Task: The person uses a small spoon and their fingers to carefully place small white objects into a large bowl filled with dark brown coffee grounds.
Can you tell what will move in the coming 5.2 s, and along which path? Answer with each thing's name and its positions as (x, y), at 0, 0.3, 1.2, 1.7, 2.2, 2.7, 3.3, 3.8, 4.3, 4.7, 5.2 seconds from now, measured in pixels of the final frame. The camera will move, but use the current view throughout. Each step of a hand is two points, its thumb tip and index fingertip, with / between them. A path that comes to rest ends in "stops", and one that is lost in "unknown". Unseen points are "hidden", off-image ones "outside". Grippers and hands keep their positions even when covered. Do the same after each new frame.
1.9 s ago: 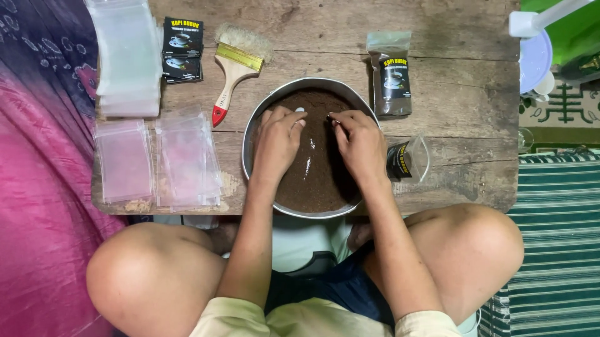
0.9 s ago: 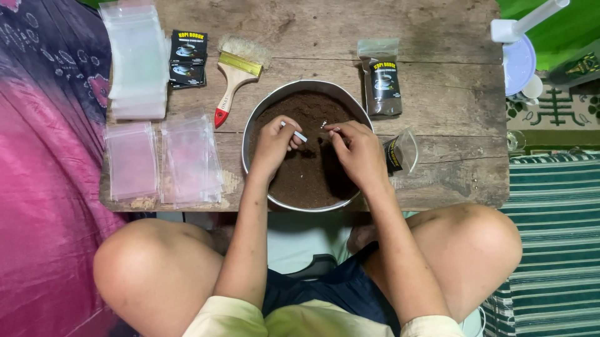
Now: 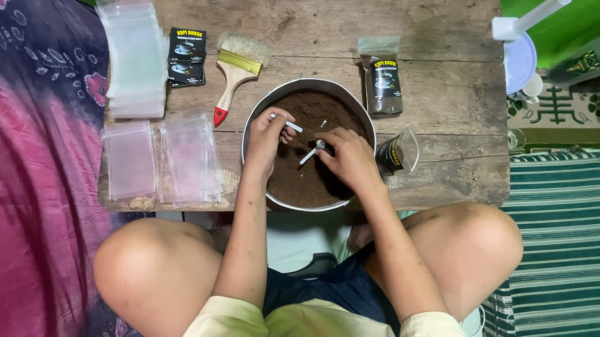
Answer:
white plastic measuring spoon: (293, 126) (286, 123) (281, 121) (283, 121) (282, 122) (281, 122) (280, 118) (280, 115) (282, 116) (281, 116) (291, 118)
smaller thin spoon: (311, 154) (303, 158) (337, 130) (325, 132) (323, 132) (322, 125) (333, 119) (339, 134) (341, 132) (343, 130) (346, 127)
left hand: (285, 118)/(292, 119) (276, 115)/(284, 115) (270, 112)/(278, 114) (273, 112)/(281, 114) (273, 114)/(280, 114) (270, 114)/(278, 114) (270, 109)/(278, 110) (271, 107)/(279, 107) (273, 109)/(281, 109) (271, 108)/(279, 109) (281, 109)/(289, 111)
right hand: (321, 153)/(318, 140) (312, 162)/(310, 153) (342, 122)/(335, 102) (331, 130)/(327, 124) (330, 131)/(327, 123) (326, 124)/(323, 117) (337, 121)/(334, 108) (347, 134)/(347, 126) (351, 133)/(355, 132) (336, 135)/(335, 121) (351, 137)/(349, 125)

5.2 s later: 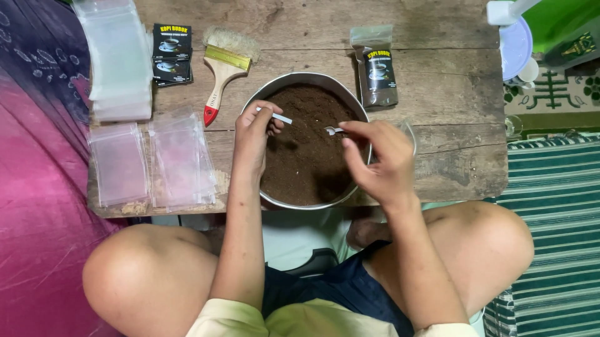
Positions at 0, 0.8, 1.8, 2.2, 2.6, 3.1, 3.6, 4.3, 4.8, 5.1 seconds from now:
white plastic measuring spoon: (282, 118) (357, 118) (319, 104) (293, 107) (277, 115) (281, 134) (284, 151) (298, 110) (280, 125) (280, 128)
smaller thin spoon: (338, 130) (338, 130) (338, 130) (338, 130) (330, 128) (326, 136) (326, 150) (310, 115) (321, 132) (327, 135)
open coffee pouch with black label: (409, 137) (392, 140) stops
left hand: (272, 109)/(280, 111) (349, 106)/(355, 109) (306, 93)/(313, 97) (279, 97)/(287, 100) (262, 105)/(273, 109) (278, 121)/(283, 123) (282, 151)/(290, 152) (294, 120)/(305, 116) (277, 125)/(284, 130) (282, 133)/(284, 139)
right hand: (343, 137)/(341, 124) (365, 154)/(416, 102) (395, 148)/(432, 97) (350, 137)/(343, 127) (342, 132)/(338, 121) (338, 143)/(337, 138) (334, 154)/(331, 145) (317, 123)/(307, 115) (326, 137)/(320, 131) (326, 139)/(323, 136)

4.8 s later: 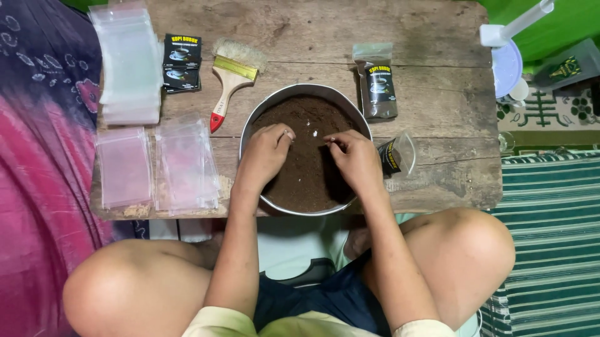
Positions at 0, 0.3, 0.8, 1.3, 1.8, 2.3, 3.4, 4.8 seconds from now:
white plastic measuring spoon: (289, 135) (289, 137) (289, 140) (300, 140) (286, 132) (286, 130) (350, 122) (352, 115)
left hand: (287, 134)/(292, 139) (290, 142)/(292, 148) (286, 139)/(295, 142) (291, 134)/(302, 136) (274, 127)/(285, 126) (274, 124)/(286, 123) (337, 112)/(347, 114) (341, 105)/(353, 108)
right hand: (332, 147)/(326, 141) (333, 150)/(330, 146) (331, 155)/(325, 151) (326, 148)/(319, 142) (327, 152)/(322, 147) (324, 157)/(322, 143) (395, 159)/(429, 125) (363, 158)/(400, 118)

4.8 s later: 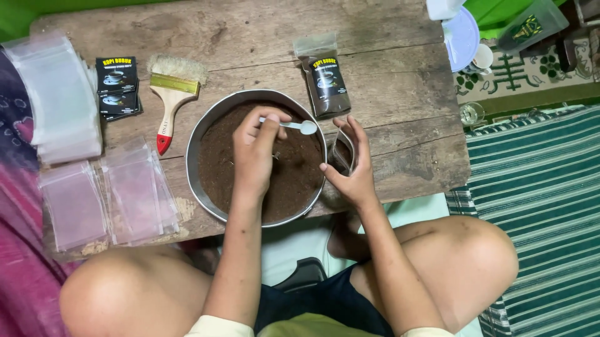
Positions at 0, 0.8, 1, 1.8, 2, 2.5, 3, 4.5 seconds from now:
white plastic measuring spoon: (291, 124) (239, 172) (260, 177) (251, 139) (255, 132) (247, 158) (255, 180) (240, 150)
smaller thin spoon: (276, 156) (276, 156) (276, 156) (277, 136) (279, 132) (272, 150) (278, 162) (276, 151)
left hand: (277, 116)/(291, 118) (236, 170)/(244, 171) (256, 178)/(265, 175) (244, 142)/(254, 139) (252, 143)/(261, 137) (244, 159)/(252, 158) (250, 170)/(257, 175) (228, 142)/(238, 143)
right hand: (318, 165)/(350, 117) (301, 169)/(281, 162) (272, 164)/(279, 129) (278, 141)/(273, 133) (282, 136)/(277, 129) (275, 151)/(277, 147) (282, 167)/(284, 166) (282, 161)/(279, 139)

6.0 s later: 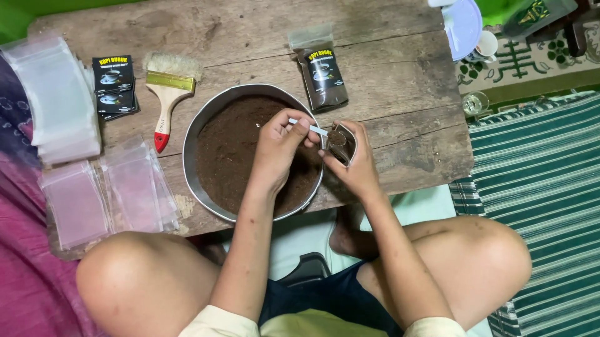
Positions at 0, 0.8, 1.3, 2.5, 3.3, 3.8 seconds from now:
white plastic measuring spoon: (318, 130) (273, 130) (253, 154) (241, 131) (247, 180) hidden
smaller thin spoon: hidden (271, 149) (271, 149) (274, 130) (272, 167) (265, 134)
left hand: (308, 120)/(313, 120) (265, 125)/(270, 126) (257, 160)/(257, 158) (239, 137)/(247, 134) (243, 172)/(251, 175) (228, 149)/(233, 143)
right hand: (317, 155)/(338, 121) (327, 161)/(368, 102) (289, 163)/(276, 157) (283, 134)/(275, 130) (277, 165)/(282, 166) (273, 135)/(268, 128)

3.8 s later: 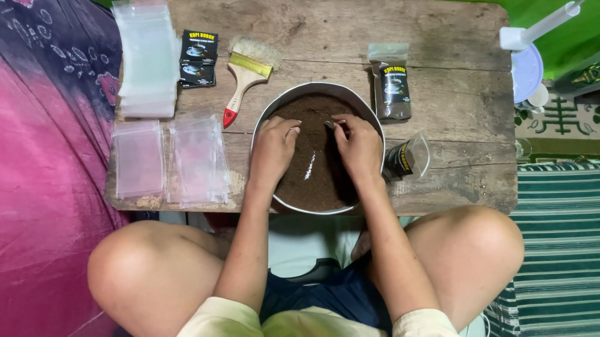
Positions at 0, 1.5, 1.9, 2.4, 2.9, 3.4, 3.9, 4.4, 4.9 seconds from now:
white plastic measuring spoon: hidden (296, 131) (305, 124) (353, 123) (386, 127) (398, 143) (361, 113) (301, 131) (289, 125)
smaller thin spoon: (331, 124) (331, 142) stops
open coffee pouch with black label: (408, 158) (408, 158) (408, 158) (408, 158) (405, 149) (398, 151) (404, 148) stops
left hand: (296, 131)/(300, 126) (284, 125)/(295, 125) (291, 119)/(302, 118) (341, 120)/(351, 117) (375, 124)/(387, 121) (391, 140)/(405, 139) (343, 110)/(360, 103) (294, 126)/(299, 121) (285, 129)/(289, 122)
right hand: (338, 128)/(335, 120) (331, 153)/(329, 138) (331, 156)/(346, 102) (413, 158)/(439, 130) (376, 168)/(423, 117) (370, 154)/(392, 131) (377, 161)/(424, 114) (426, 144)/(458, 104) (333, 150)/(344, 118)

